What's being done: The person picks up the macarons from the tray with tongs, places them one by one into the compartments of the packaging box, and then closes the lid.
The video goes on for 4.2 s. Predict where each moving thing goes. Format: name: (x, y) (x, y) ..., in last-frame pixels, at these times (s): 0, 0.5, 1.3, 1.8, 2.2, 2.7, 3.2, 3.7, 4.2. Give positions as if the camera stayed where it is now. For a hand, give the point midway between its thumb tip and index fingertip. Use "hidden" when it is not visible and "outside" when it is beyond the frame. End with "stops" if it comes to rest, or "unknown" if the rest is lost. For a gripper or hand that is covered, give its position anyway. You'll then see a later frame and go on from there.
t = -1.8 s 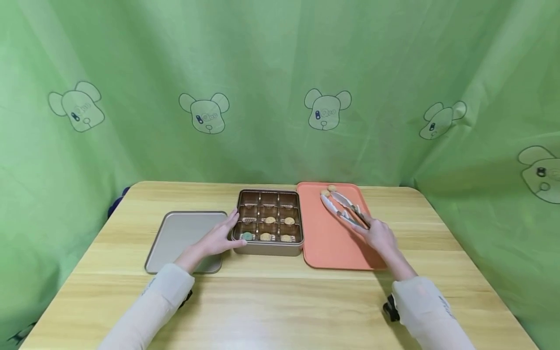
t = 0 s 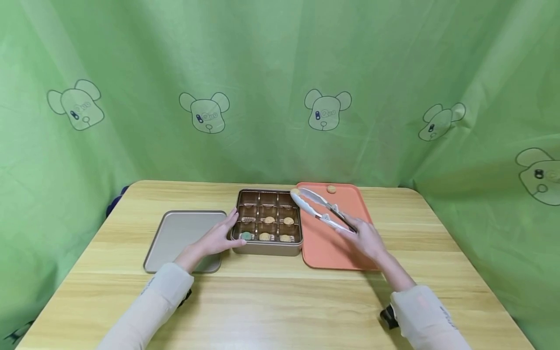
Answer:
white and steel tongs: (329, 214) (328, 214) (350, 208) (356, 213) (352, 209) (349, 210) (343, 209) (321, 210) (310, 211)
tan macaron: (295, 193) (286, 204) stops
tan macaron: (332, 189) (332, 189) (332, 189) (332, 189) (332, 189) (328, 191) (315, 186) (286, 188) (274, 192)
right hand: (353, 219) (351, 218) (370, 214) (375, 217) (371, 212) (368, 215) (364, 215) (342, 215) (331, 214)

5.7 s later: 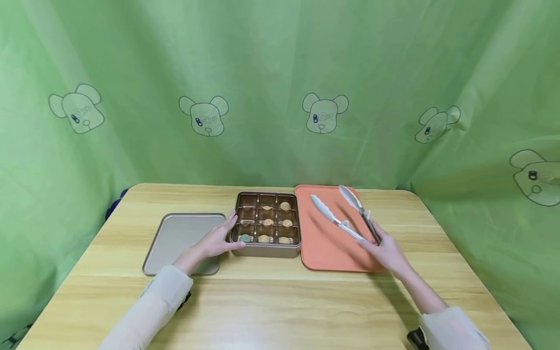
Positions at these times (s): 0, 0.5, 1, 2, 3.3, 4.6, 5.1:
white and steel tongs: (355, 220) (387, 225) (407, 233) (407, 237) (412, 244) stops
right hand: (377, 226) (409, 232) (427, 239) (426, 245) (387, 225) (262, 241) (235, 253)

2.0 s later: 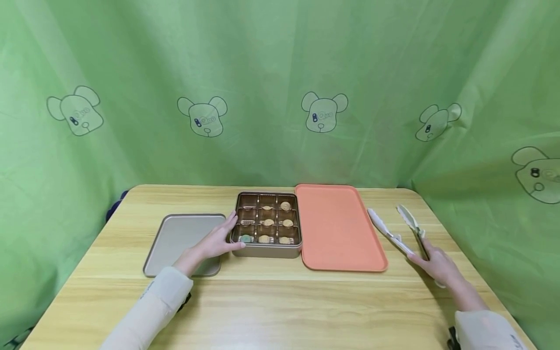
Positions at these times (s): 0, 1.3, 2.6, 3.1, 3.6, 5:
square metal box lid: (185, 244) (185, 244) (185, 244) (188, 245) (186, 246) (204, 218)
right hand: (428, 244) (387, 225) (262, 241) (236, 254) (232, 252) (263, 225)

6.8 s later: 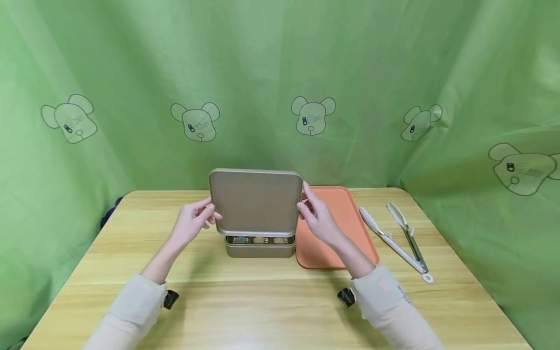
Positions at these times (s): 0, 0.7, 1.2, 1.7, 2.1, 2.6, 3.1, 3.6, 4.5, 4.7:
square metal box lid: (256, 202) (260, 206) (261, 209) (259, 209) (261, 211) (261, 214) stops
left hand: (230, 201) (236, 204) (237, 208) (239, 209) (244, 210) (246, 213) stops
right hand: (312, 191) (314, 205) (311, 207) (306, 211) (306, 214) (305, 217) stops

